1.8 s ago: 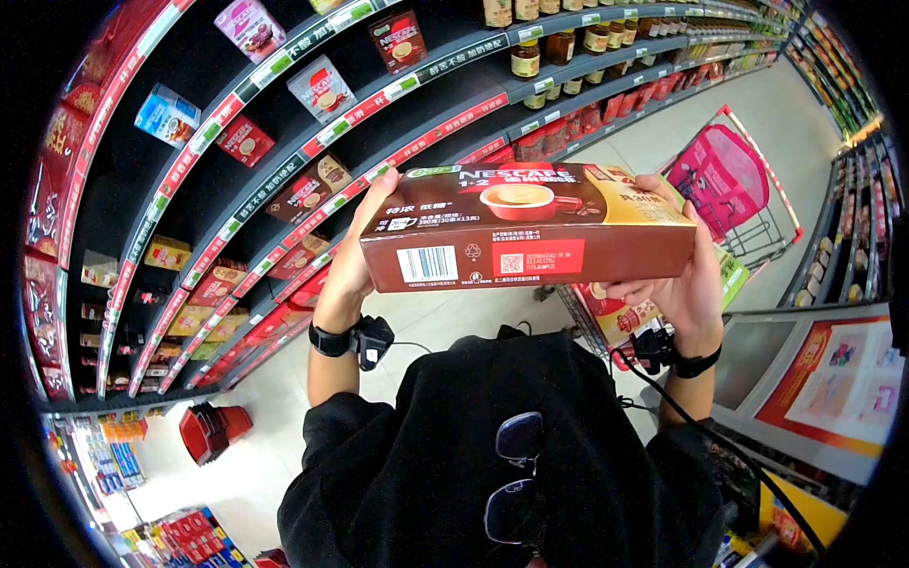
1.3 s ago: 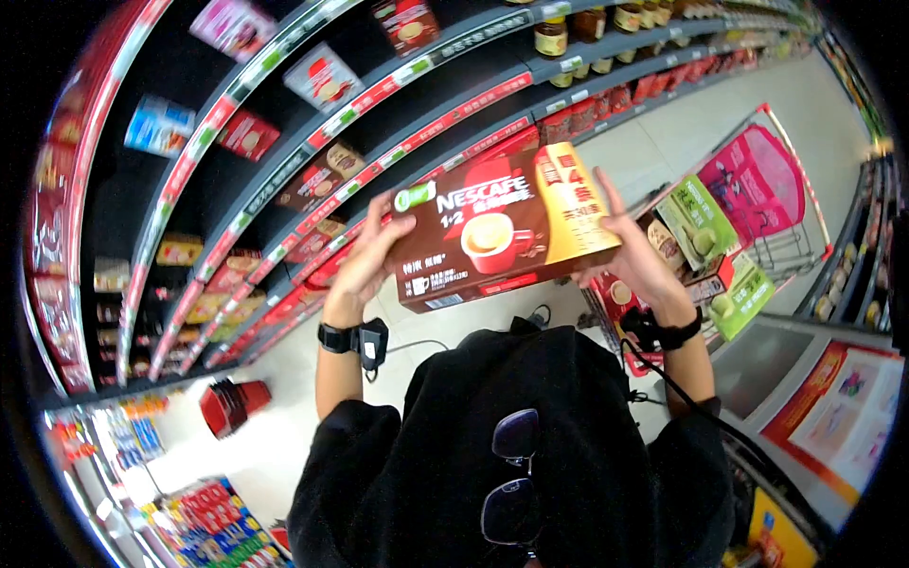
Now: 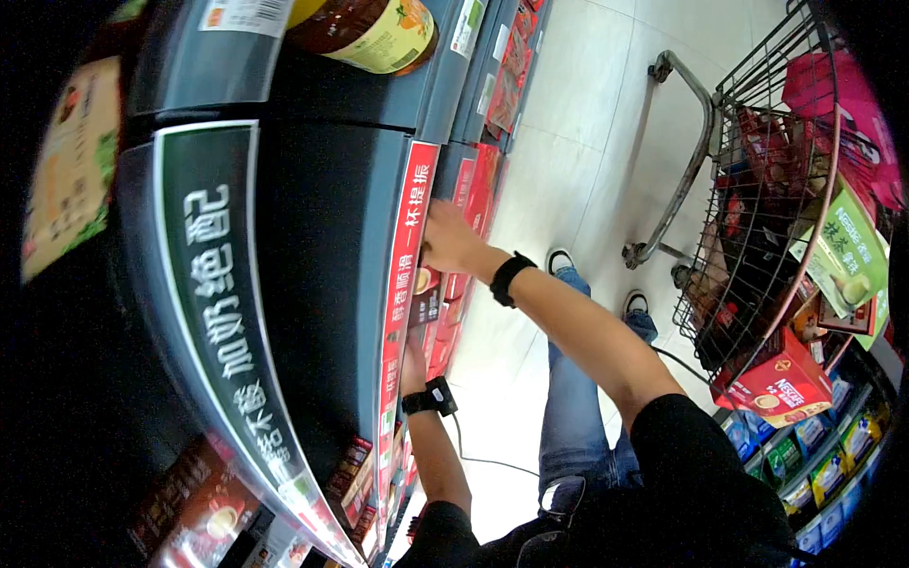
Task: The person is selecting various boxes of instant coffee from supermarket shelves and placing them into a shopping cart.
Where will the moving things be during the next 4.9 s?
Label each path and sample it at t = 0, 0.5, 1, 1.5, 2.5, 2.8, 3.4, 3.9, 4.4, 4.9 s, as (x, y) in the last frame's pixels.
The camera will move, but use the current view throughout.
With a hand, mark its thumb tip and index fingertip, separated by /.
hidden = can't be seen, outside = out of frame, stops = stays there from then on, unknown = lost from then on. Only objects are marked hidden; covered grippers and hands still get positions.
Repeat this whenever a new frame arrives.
dark brown Nescafe coffee box: (425, 291) (421, 267) (415, 278) stops
red Nescafe coffee box: (778, 382) (778, 382) (778, 382) (778, 382) (686, 442) (650, 470) (616, 540) outside outside outside
wire shopping cart with red trim: (781, 213) (781, 213) (781, 213) (781, 213) (752, 319) (720, 364) (698, 435) (680, 457) stops
left hand: (412, 327)/(404, 310) (408, 321)/(395, 315) (479, 354)/(445, 347) (741, 409)/(744, 383) (615, 474)/(611, 462) (580, 506)/(579, 495) (565, 539)/(559, 526) outside outside outside
right hand: (415, 245)/(406, 221) (439, 250)/(431, 203) (583, 322)/(570, 297) (812, 446)/(822, 432) (689, 487)/(716, 474) (657, 507)/(687, 498) outside/(653, 554) outside outside outside

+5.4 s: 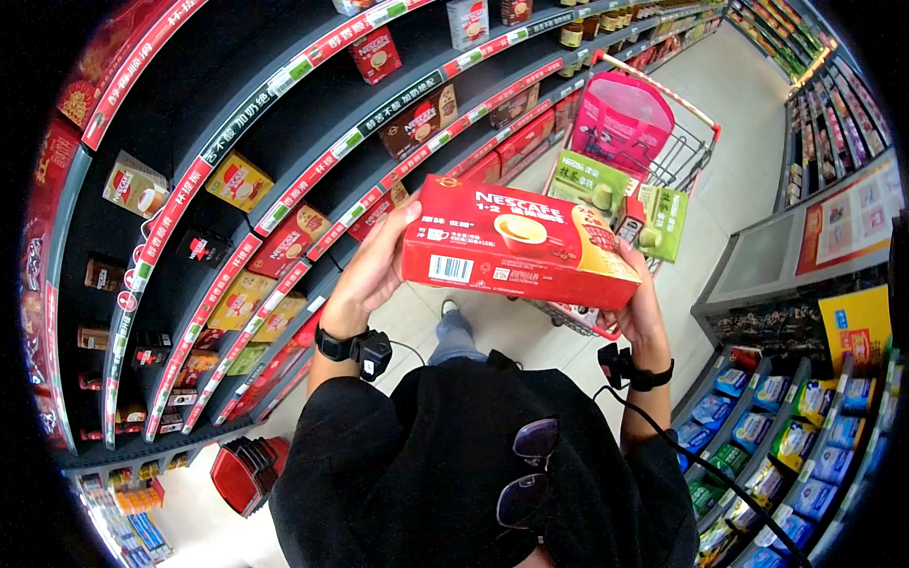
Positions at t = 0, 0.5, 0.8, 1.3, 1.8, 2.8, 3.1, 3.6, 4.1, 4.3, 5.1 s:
red Nescafe coffee box: (518, 241) (429, 182) (397, 180) (429, 229) (444, 186) (438, 166) (437, 169) (382, 220) (380, 217) (371, 231) (407, 231)
left hand: (410, 201)/(425, 193) (338, 159)/(362, 160) (323, 171)/(339, 169) (387, 239)/(380, 223) (420, 197)/(410, 186) (417, 185)/(415, 183) (422, 193)/(417, 192) (361, 242)/(355, 241) (353, 229)/(351, 228) (346, 243)/(351, 247) (374, 240)/(381, 247)
right hand: (630, 237)/(592, 256) (519, 164)/(505, 183) (466, 156)/(466, 174) (462, 218)/(463, 229) (476, 175)/(485, 183) (450, 148)/(456, 139) (456, 156)/(461, 146) (411, 201)/(407, 195) (414, 219)/(413, 214) (413, 214)/(419, 209) (438, 208)/(440, 216)

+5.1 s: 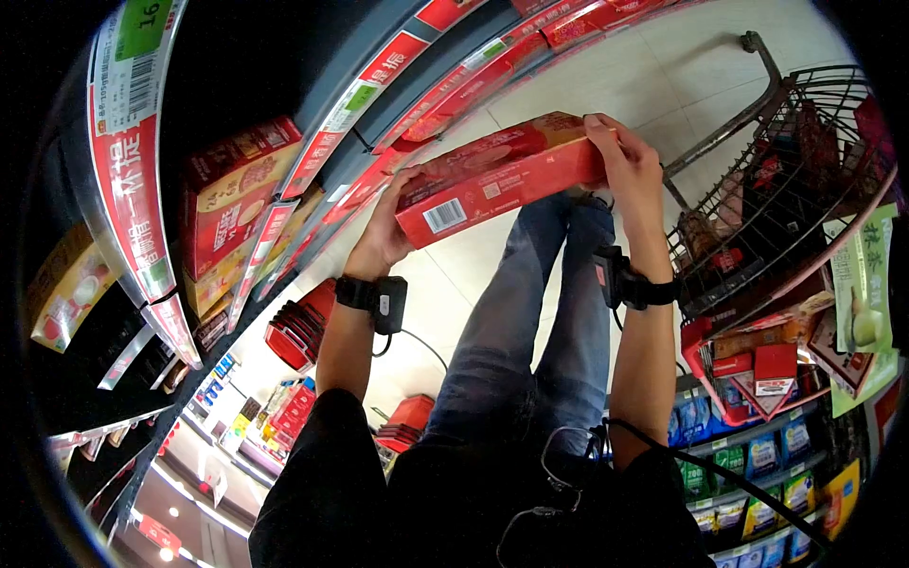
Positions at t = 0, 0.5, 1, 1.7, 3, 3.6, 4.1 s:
red Nescafe coffee box: (497, 176) (490, 163) (440, 98) (435, 65) (452, 53) stops
wire shopping cart with red trim: (778, 248) (778, 248) (778, 248) (778, 248) (805, 215) (811, 231) (785, 233)
green Nestle matcha latte box: (864, 278) (864, 278) (864, 278) (864, 278) (864, 278) (872, 275) (845, 305)
left hand: (409, 169)/(430, 170) (400, 159)/(422, 161) (371, 125)/(381, 115) (379, 102)/(374, 93) (752, 372)/(782, 351) (714, 373)/(754, 351) (655, 389)/(695, 372)
right hand: (594, 119)/(590, 123) (584, 136)/(582, 115) (509, 87)/(508, 45) (476, 42)/(486, 6) (779, 442)/(799, 436) unknown

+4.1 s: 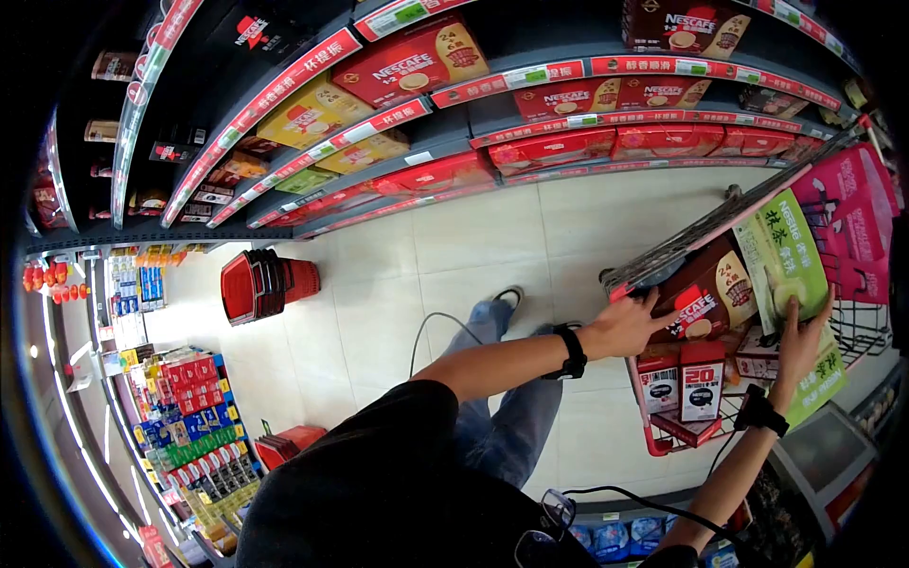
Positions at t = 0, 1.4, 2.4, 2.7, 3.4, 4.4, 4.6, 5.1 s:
wire shopping cart with red trim: (739, 291) (581, 313) (542, 351) stops
yellow Nescafe coffee box: (364, 152) (364, 152) (364, 152) (370, 150) (354, 219) (310, 331) (312, 328) (350, 210)
green Nestle matcha latte box: (783, 260) (612, 282) (515, 328) stops
left hand: (643, 330)/(678, 310) (419, 361)/(444, 354) (331, 262)/(330, 240) (336, 182)/(325, 156) (307, 240)/(305, 224) (283, 302)/(287, 310) (285, 294)/(293, 304) (313, 218)/(312, 198)
right hand: (802, 297)/(832, 282) (563, 344)/(616, 336) (421, 379)/(423, 375) (334, 339)/(350, 322) (337, 339)/(341, 327) (284, 316)/(304, 299) (288, 311)/(308, 296) (317, 277)/(331, 260)

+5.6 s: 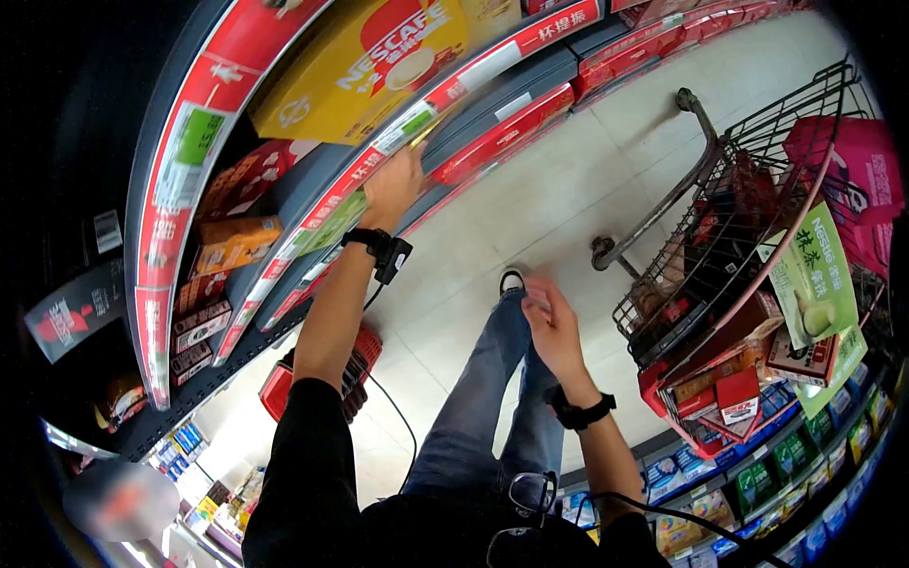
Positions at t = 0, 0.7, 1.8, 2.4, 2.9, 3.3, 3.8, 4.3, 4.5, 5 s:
yellow Nescafe coffee box: (419, 139) (451, 122) (433, 133) stops
green Nestle matcha latte box: (810, 277) (810, 277) (649, 423) (450, 419) (401, 402) (415, 408) (389, 386) (278, 300) (283, 289) (296, 272)
left hand: (427, 150)/(404, 142) (421, 170)/(410, 140) (615, 533)/(619, 475) (378, 493)/(338, 439) (339, 468)/(305, 414) (344, 469)/(330, 409) (369, 402)/(361, 374) (279, 316)/(269, 304) (279, 307)/(275, 296) (285, 287)/(282, 278)
right hand: (527, 303)/(528, 281) (688, 407)/(702, 373) (747, 431)/(731, 403) (481, 415)/(464, 398) (412, 379)/(405, 377) (447, 376)/(437, 371) (407, 388)/(397, 359) (392, 351)/(390, 336) (380, 353)/(378, 341) (339, 278)/(321, 247)

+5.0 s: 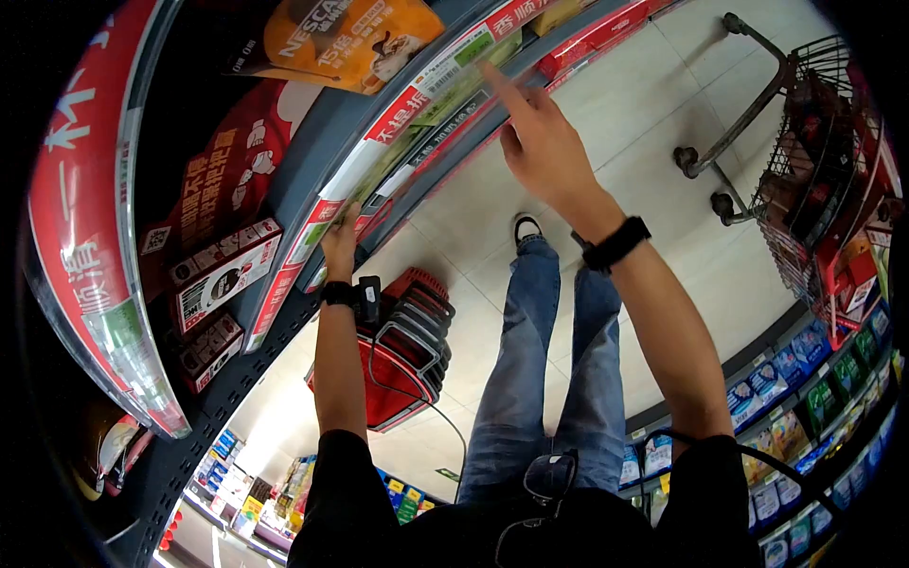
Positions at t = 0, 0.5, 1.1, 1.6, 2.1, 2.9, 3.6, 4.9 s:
green Nestle matcha latte box: (381, 173) (369, 187) (530, 311) (661, 340) (716, 345) (628, 335) (363, 236) (374, 182)
left hand: (356, 205)/(346, 196) (342, 224)/(335, 212) (462, 298)/(494, 325) (581, 316)/(591, 326) (651, 314)/(643, 345) (535, 303)/(552, 326) (353, 283)/(330, 263) (359, 208)/(350, 195)
right hand: (510, 137)/(492, 79) (508, 151)/(488, 93) (601, 237)/(573, 221) (711, 274)/(677, 249) (745, 286)/(716, 260) (681, 268)/(652, 246) (511, 224)/(499, 192) (514, 71)/(496, 52)

